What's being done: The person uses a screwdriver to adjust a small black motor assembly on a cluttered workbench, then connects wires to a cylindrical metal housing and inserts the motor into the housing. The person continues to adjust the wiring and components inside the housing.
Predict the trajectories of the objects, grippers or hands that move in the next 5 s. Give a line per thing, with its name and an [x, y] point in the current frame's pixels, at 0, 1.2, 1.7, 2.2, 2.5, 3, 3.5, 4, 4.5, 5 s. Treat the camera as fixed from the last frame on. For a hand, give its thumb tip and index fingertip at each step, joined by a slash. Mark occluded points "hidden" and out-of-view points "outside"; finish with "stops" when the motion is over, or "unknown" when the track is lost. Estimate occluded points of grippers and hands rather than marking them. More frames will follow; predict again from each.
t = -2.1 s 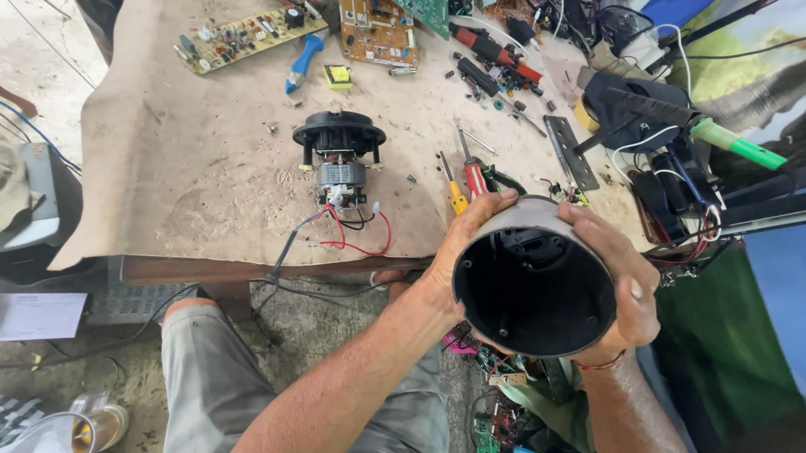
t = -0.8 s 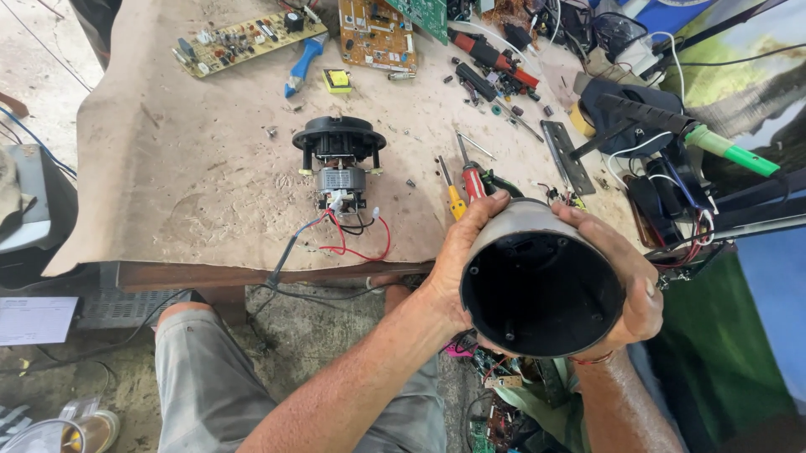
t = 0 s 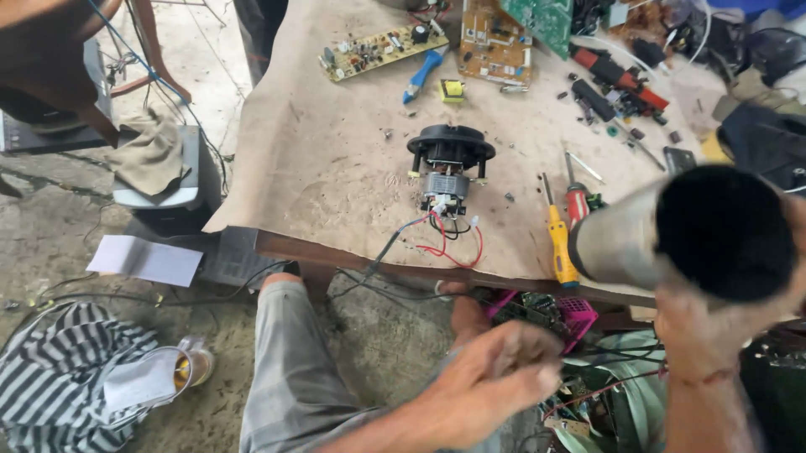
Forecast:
cylindrical steel housing with black interior: [686, 235] [539, 123] stops
small green circuit board with red wires: [418, 247] [418, 247] [456, 260] [493, 273] [491, 269] [498, 268] [503, 265] [494, 258] [496, 249] [490, 249]
left hand: [550, 367]/[554, 341] [397, 256]/[403, 234] [423, 272]/[423, 264] [464, 276]/[474, 260] [476, 285]/[472, 259] [462, 273]/[459, 243] [491, 271]/[492, 246] [490, 267]/[496, 234] [476, 261]/[476, 236] [470, 260]/[474, 226]
right hand: [657, 262]/[798, 246] [572, 171]/[619, 125] [485, 280]/[490, 251] [509, 279]/[503, 265] [506, 274]/[502, 262] [522, 266]/[506, 268] [524, 271]/[499, 278] [519, 273]/[491, 283] [522, 273]/[527, 244] [515, 270]/[517, 253]

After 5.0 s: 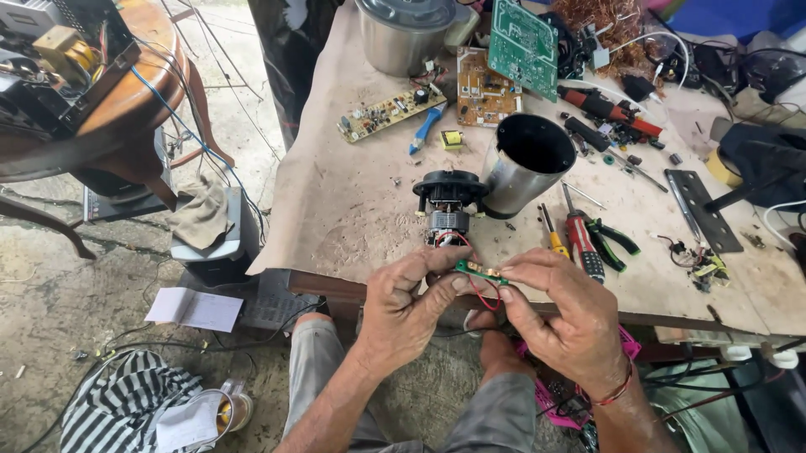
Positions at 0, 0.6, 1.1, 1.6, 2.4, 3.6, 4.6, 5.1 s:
cylindrical steel housing with black interior: [526, 164] [526, 164] [526, 164] [526, 164] [543, 203] [577, 258] [518, 269] [530, 266]
small green circuit board with red wires: [484, 273] [516, 221] [540, 203] [525, 200] [521, 212] hidden [486, 260] [508, 276]
left hand: [463, 282]/[466, 254] [506, 217]/[505, 192] [538, 253]/[532, 217] [491, 224]/[510, 210] [481, 229]/[493, 225] [535, 242]/[523, 253] [485, 273]/[481, 272] [458, 326]/[455, 294]
right hand: [506, 290]/[506, 274] [539, 238]/[534, 225] [559, 222]/[560, 209] [571, 205]/[576, 184] [521, 242]/[599, 162] [618, 288]/[612, 241] [484, 304]/[539, 283] [494, 302]/[551, 278]

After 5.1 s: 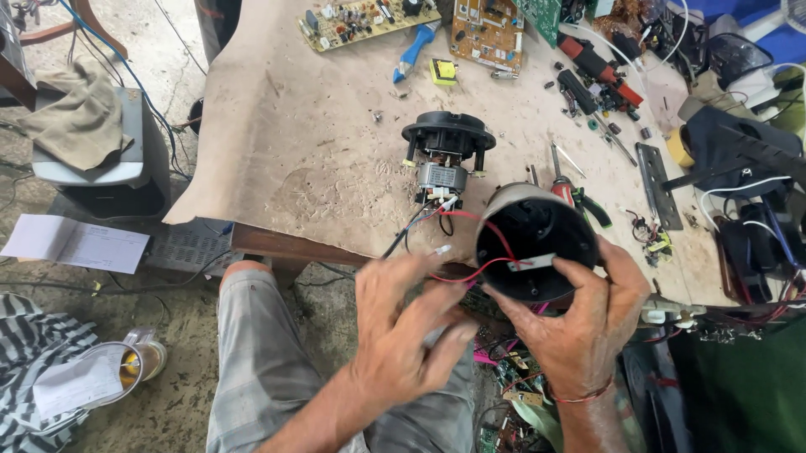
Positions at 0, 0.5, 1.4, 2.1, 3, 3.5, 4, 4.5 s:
cylindrical steel housing with black interior: [535, 244] [547, 260] [542, 288] [480, 366] [362, 360] [346, 371] [384, 425] [365, 396]
small green circuit board with red wires: [533, 263] [570, 236] [570, 236] hidden hidden [377, 381] hidden hidden
left hand: [473, 321]/[465, 279] [517, 318]/[482, 251] [565, 346]/[482, 239] [488, 429]/[439, 306] [378, 427]/[342, 311] [345, 435]/[359, 306] [351, 418]/[402, 374] [305, 418]/[340, 353]
right hand: [490, 280]/[563, 261] [509, 309]/[574, 280] [620, 272]/[613, 222] [504, 316]/[455, 300] [409, 337]/[371, 318] [398, 370]/[396, 365] [413, 417]/[425, 419] [421, 384]/[433, 378]

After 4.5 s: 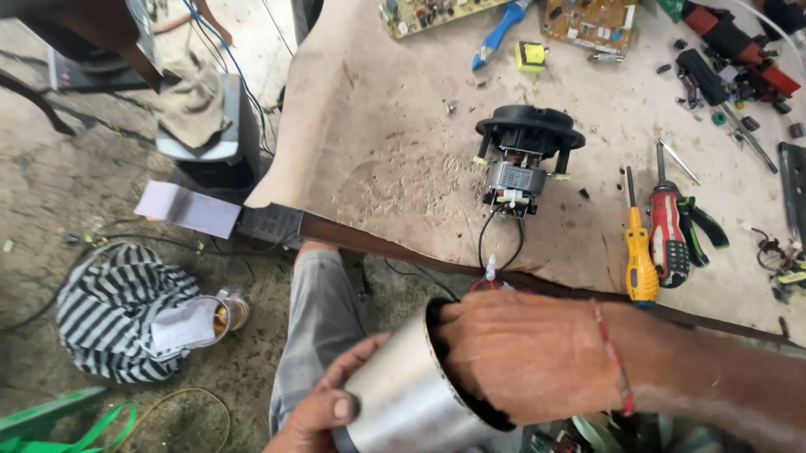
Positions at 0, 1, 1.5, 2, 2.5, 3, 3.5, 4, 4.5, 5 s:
cylindrical steel housing with black interior: [409, 390] [418, 117] [434, 126] [423, 127] [402, 105] [407, 109] [407, 108] [410, 115] stops
small green circuit board with red wires: hidden [428, 139] [478, 145] [490, 138] [490, 137] [498, 139] [494, 152] [488, 167] [459, 164] [423, 114]
left hand: [349, 402]/[390, 342] [363, 27]/[379, 71] [387, 31]/[406, 50] [373, 36]/[391, 54] [336, 30]/[377, 61] [332, 34]/[370, 47] [327, 31]/[367, 42] [333, 34]/[369, 42] [341, 39]/[373, 53] [346, 32]/[380, 50]
right hand: [465, 393]/[478, 389] [436, 161]/[452, 156] [486, 189]/[483, 171] [502, 181]/[501, 173] [514, 181]/[503, 168] [513, 182]/[506, 172] [505, 191]/[506, 183] [505, 196]/[508, 200] [491, 188]/[489, 197] [477, 130]/[458, 128]

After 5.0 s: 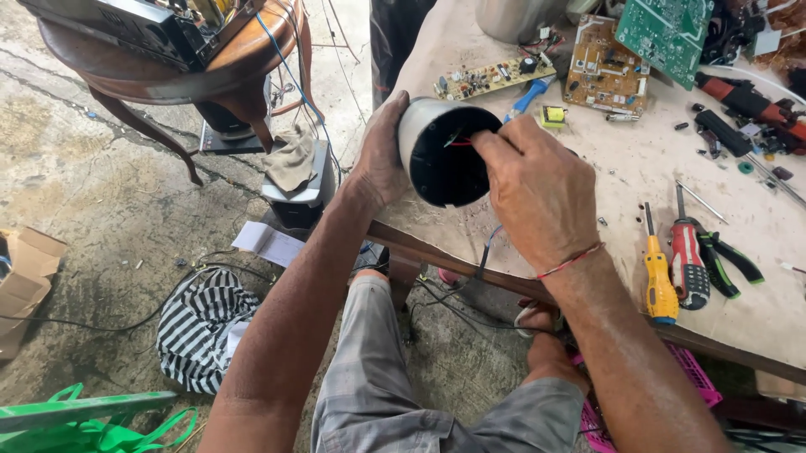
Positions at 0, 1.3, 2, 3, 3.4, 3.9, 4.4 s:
cylindrical steel housing with black interior: [448, 151] [447, 150] [458, 171] [463, 189] [473, 190] [490, 192] [498, 190]
small green circuit board with red wires: [453, 138] [444, 153] [453, 167] hidden hidden hidden hidden
left hand: [407, 92]/[430, 105] [396, 92]/[430, 108] [431, 102]/[434, 130] [479, 140]/[452, 151] [487, 112]/[457, 140] [512, 242]/[462, 125] [510, 174]/[491, 133]
right hand: [489, 147]/[476, 146] [484, 161]/[477, 145] [501, 178]/[486, 162] [498, 208]/[494, 208] [489, 223]/[479, 215] [485, 232]/[479, 236] [514, 214]/[516, 214]

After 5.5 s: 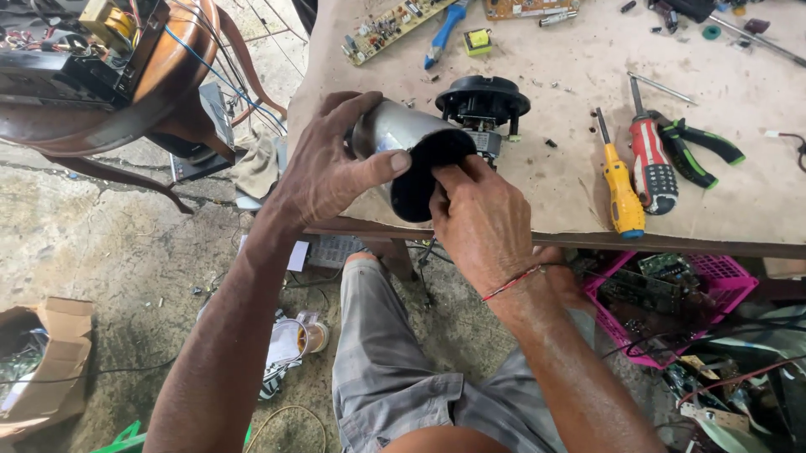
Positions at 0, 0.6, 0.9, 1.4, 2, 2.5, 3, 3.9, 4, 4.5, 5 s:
left hand: [415, 164]/[376, 95] [415, 153]/[374, 91] [414, 154]/[373, 94] [415, 151]/[371, 94] [418, 149]/[372, 92] [420, 150]/[373, 91] [424, 154]/[379, 92] [421, 146]/[379, 90] stops
right hand: [443, 188]/[435, 171] [454, 179]/[450, 172] [444, 174]/[439, 165] [441, 168]/[438, 156] [440, 173]/[438, 162] [443, 175]/[442, 161] [438, 185]/[436, 171] [440, 185]/[438, 184] [441, 185]/[438, 183] [437, 182]/[431, 167] [442, 190]/[439, 189]

